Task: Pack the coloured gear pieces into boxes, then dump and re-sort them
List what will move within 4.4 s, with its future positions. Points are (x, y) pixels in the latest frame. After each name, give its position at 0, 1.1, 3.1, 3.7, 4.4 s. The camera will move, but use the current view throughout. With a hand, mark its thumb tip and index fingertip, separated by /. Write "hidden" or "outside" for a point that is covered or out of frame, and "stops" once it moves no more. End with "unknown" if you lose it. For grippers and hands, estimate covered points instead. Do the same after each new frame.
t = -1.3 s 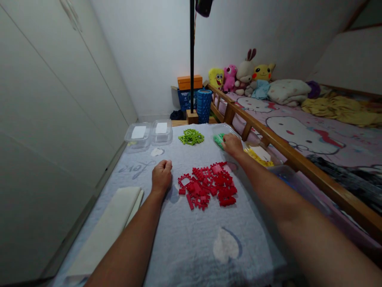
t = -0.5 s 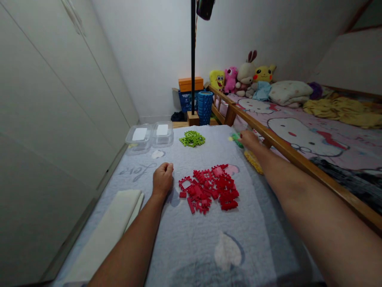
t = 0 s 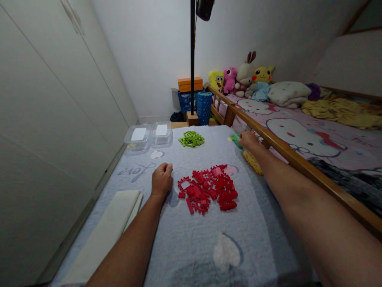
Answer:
clear plastic box: (162, 136) (162, 136) (167, 148) (172, 160) hidden
clear lid with white label: (162, 129) (162, 129) (166, 138) (171, 152) hidden
left hand: (171, 165)/(170, 173) (171, 165)/(171, 174) (171, 152)/(169, 145) (163, 165)/(157, 162) unknown
right hand: (238, 140)/(239, 139) (215, 167)/(213, 164) (219, 170)/(216, 171) (211, 172)/(209, 168) (209, 175)/(206, 167)

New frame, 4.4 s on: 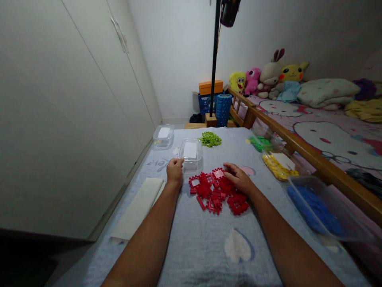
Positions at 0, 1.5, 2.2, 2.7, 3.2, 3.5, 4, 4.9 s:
clear plastic box: hidden (187, 166) (196, 174) (195, 174) (195, 174) stops
clear lid with white label: hidden (187, 155) (195, 169) (194, 169) (195, 169) stops
pile of red gear pieces: (219, 191) (233, 187) (236, 182) stops
right hand: (224, 174)/(222, 166) (193, 196)/(190, 195) (213, 180)/(210, 175) (214, 180)/(209, 172) (214, 181)/(209, 174) (213, 182)/(207, 176) (216, 178)/(211, 172) (217, 174)/(217, 166)

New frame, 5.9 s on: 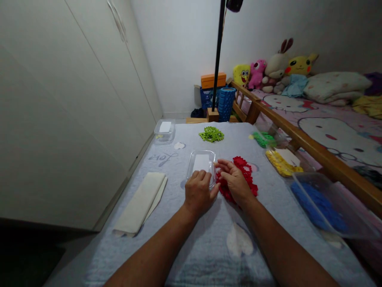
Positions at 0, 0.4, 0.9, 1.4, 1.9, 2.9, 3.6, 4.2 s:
clear lid with white label: (202, 164) (201, 164) (202, 164) (198, 163) (198, 164) (203, 164) (183, 148) (171, 160)
left hand: (217, 183)/(211, 181) (214, 177)/(211, 179) (214, 178)/(214, 179) (214, 170)/(207, 169) (213, 169)/(209, 173) (214, 179)/(211, 183) (192, 158)/(187, 168) (166, 155)/(162, 149)
right hand: (219, 174)/(218, 162) (218, 174)/(217, 163) (221, 176)/(214, 164) (219, 176)/(212, 165) (215, 174)/(213, 168) (213, 172)/(217, 176) (216, 170)/(222, 174) (207, 180)/(213, 170)

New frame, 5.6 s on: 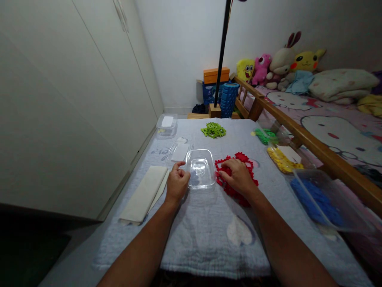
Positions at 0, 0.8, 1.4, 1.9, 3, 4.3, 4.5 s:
small red connector piece: hidden hidden (216, 178) (208, 176) (191, 176) stops
long red connector piece: hidden hidden hidden hidden (213, 168) (200, 176) (200, 176)
right hand: (220, 171)/(219, 170) (217, 177)/(216, 171) (218, 177)/(218, 176) (209, 178)/(205, 177) (215, 170)/(213, 170) (229, 167)/(226, 166) (230, 168)/(226, 168)

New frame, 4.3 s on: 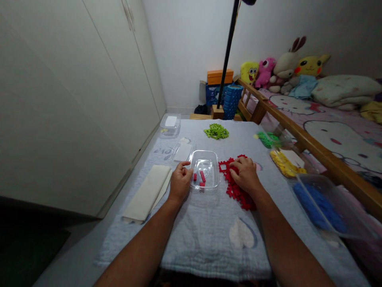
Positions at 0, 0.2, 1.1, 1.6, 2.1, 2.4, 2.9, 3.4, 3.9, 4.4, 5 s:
red square gear tile: hidden hidden (216, 173) (201, 168) stops
red toothed gear tile: hidden hidden hidden hidden hidden (232, 164) (232, 164) (230, 164) (222, 159) (212, 170) (207, 179)
right hand: (232, 169)/(229, 168) (233, 170)/(229, 170) (224, 169)/(223, 171) (233, 162)/(231, 163) (239, 161)/(237, 162) (236, 163)/(236, 163) (235, 167)/(234, 165) (234, 167)/(234, 163) (227, 167)/(226, 168) (218, 170)/(218, 173) (229, 168)/(228, 167)

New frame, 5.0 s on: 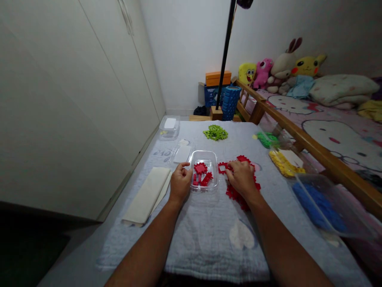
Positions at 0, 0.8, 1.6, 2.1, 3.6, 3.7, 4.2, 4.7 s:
red hollow square gear frame: (223, 168) hidden (223, 168) (225, 164) (205, 178) stops
right hand: (228, 169)/(228, 168) (217, 178)/(212, 175) (227, 171)/(225, 169) (225, 170)/(225, 169) (242, 163)/(238, 163) (240, 165)/(238, 165) (239, 172)/(236, 169) (231, 168)/(230, 166)

